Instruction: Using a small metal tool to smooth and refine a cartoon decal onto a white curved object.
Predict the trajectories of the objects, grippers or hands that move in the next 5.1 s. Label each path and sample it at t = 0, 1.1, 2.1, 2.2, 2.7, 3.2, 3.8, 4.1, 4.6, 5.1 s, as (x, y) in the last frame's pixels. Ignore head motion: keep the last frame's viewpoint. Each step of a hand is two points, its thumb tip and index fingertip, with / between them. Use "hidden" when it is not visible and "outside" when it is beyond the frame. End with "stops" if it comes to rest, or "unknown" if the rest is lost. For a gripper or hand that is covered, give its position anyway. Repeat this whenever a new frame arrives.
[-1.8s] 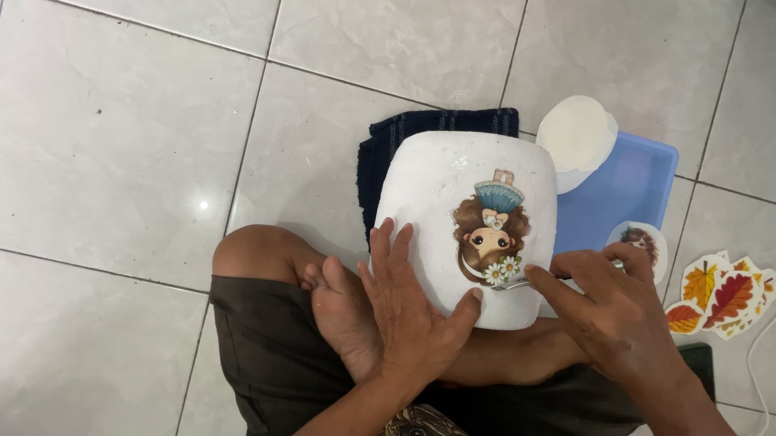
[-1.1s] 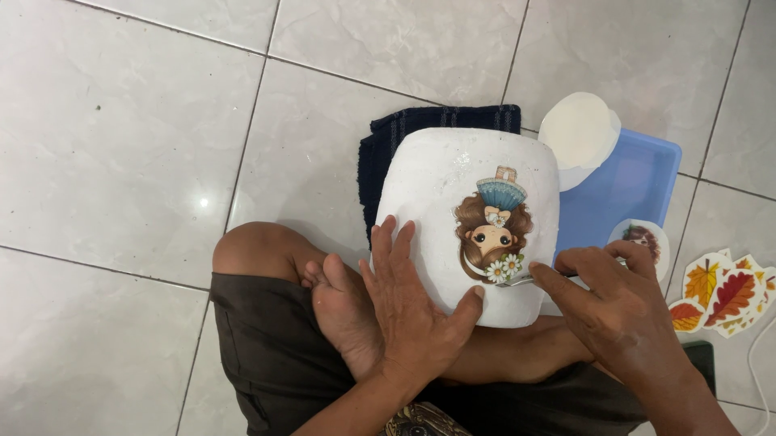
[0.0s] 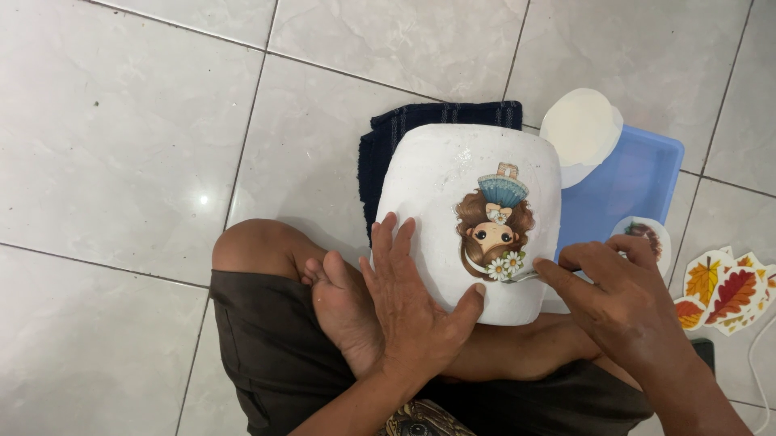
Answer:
small metal craft knife: (530, 276) (535, 269) (532, 285) (532, 285) (533, 287) (540, 277) (534, 304) (526, 302) stops
right hand: (566, 284)/(542, 268) (568, 269)/(547, 256) (555, 306)/(543, 284) (551, 306)/(542, 286) (554, 306)/(544, 290) (576, 290)/(553, 273) (532, 325)/(536, 316) (525, 322)/(524, 317) stops

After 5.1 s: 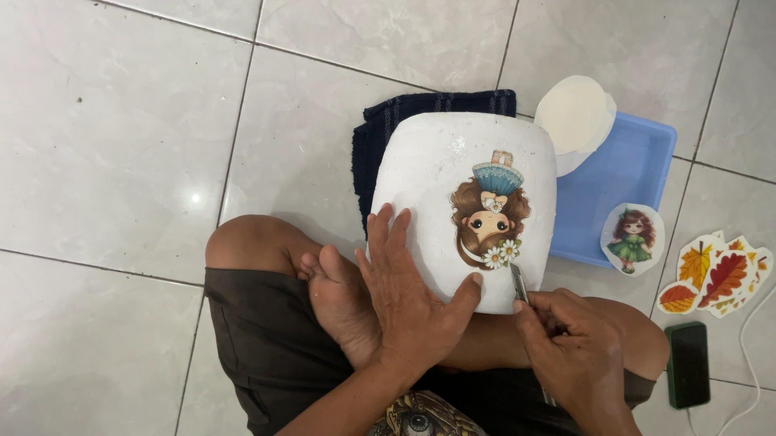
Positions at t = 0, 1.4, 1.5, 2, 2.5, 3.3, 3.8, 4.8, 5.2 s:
small metal craft knife: (521, 292) (522, 296) (516, 302) (496, 302) (491, 304) (502, 289) (510, 290) (530, 282) (544, 287)
left hand: (476, 281)/(407, 215) (475, 282)/(407, 217) (468, 283)/(408, 216) (463, 279)/(407, 217) (450, 276)/(405, 215) (447, 271)/(406, 214) (449, 268)/(406, 213) (467, 274)/(407, 213) (466, 274)/(406, 214)
right hand: (521, 312)/(518, 306) (520, 319)/(524, 313) (518, 324)/(519, 317) (496, 323)/(498, 319) (494, 324)/(498, 321) (518, 308)/(512, 290) (530, 316)/(525, 294) (543, 301)/(545, 285) (547, 303)/(556, 287)

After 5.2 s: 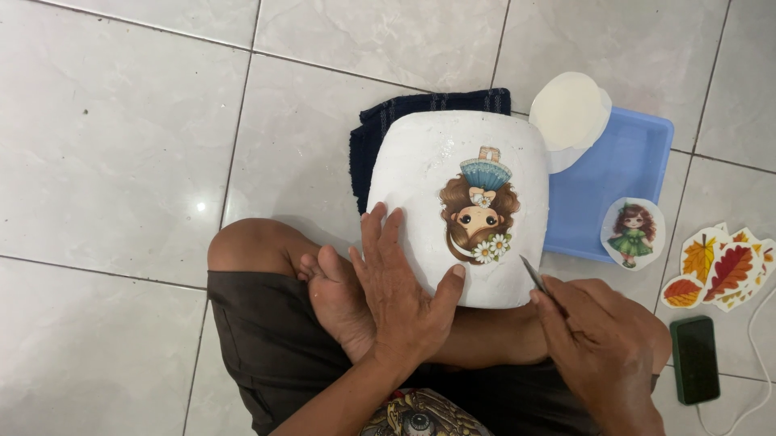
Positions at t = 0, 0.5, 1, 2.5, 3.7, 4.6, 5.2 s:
small metal craft knife: (538, 282) (515, 289) (514, 287) (508, 292) (522, 261) stops
left hand: (460, 271)/(399, 213) (458, 271)/(399, 212) (458, 271)/(399, 212) (457, 269)/(399, 210) (490, 282)/(394, 210) stops
right hand: (542, 298)/(550, 281) (519, 309)/(522, 297) (517, 306)/(521, 299) (508, 312)/(511, 309) (548, 279)/(532, 256) (544, 278)/(533, 257) (552, 287)/(543, 260)

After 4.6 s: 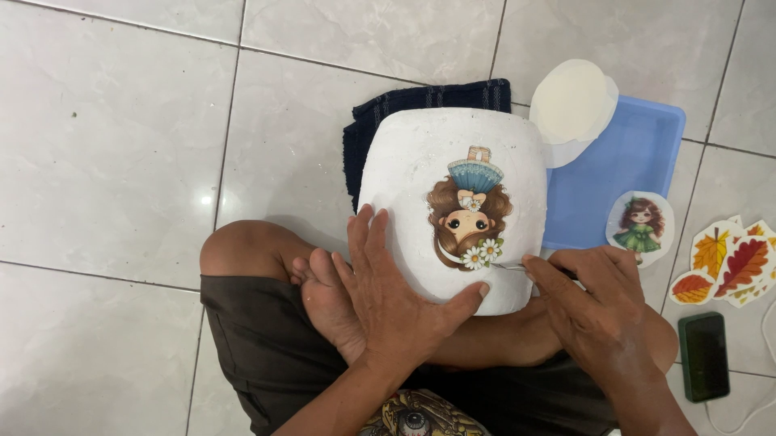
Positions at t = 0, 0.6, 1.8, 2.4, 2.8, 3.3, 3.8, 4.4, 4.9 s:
small metal craft knife: (518, 266) (522, 269) (520, 264) (518, 256) (518, 253) (512, 301) (505, 297) stops
left hand: (484, 288)/(384, 215) (484, 289)/(383, 215) (485, 290)/(384, 216) (485, 291)/(383, 218) (483, 291)/(382, 217) (481, 291)/(382, 217) (458, 283)/(383, 219) (451, 278)/(384, 218) (449, 277)/(384, 217)
right hand: (540, 283)/(528, 262) (549, 293)/(538, 266) (552, 277)/(535, 259) (547, 246)/(530, 239) (547, 245)/(529, 238) (513, 324)/(519, 304) (499, 308)/(510, 299) stops

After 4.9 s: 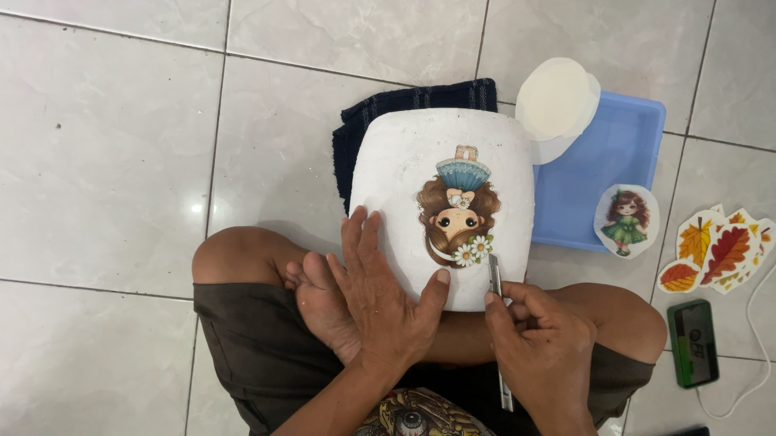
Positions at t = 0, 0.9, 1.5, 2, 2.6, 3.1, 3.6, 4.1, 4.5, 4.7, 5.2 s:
small metal craft knife: (497, 291) (489, 296) (527, 255) (516, 252) (514, 249) (514, 246) (516, 241) (522, 256) (516, 256) stops
left hand: (444, 273)/(377, 216) (444, 275)/(378, 218) (477, 286)/(376, 212) stops
right hand: (492, 303)/(500, 293) (481, 304)/(483, 314) (554, 269)/(539, 249) (545, 258)/(526, 242) (544, 253)/(526, 239) (545, 250)/(525, 235) (541, 236)/(527, 228) (531, 272)/(529, 248) (527, 273)/(522, 249) stops

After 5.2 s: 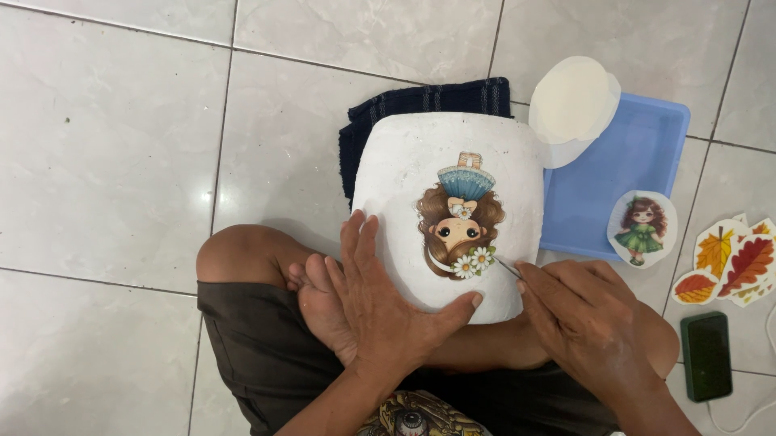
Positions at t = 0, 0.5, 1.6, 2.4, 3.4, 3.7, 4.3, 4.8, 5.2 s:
small metal craft knife: (515, 271) (514, 285) (507, 302) (498, 309) (497, 313) (521, 298) (521, 292) (520, 280) (514, 279)
left hand: (477, 296)/(375, 223) (477, 296)/(374, 222) (442, 284)/(376, 224) (437, 281)/(376, 223) (425, 280)/(375, 222) stops
right hand: (526, 287)/(520, 266) (520, 301)/(519, 284) (511, 316)/(516, 306) (501, 326)/(505, 313) (503, 329)/(504, 313) (524, 315)/(526, 304) (524, 311)/(527, 300) (529, 297)/(530, 281) (523, 298)/(521, 277)

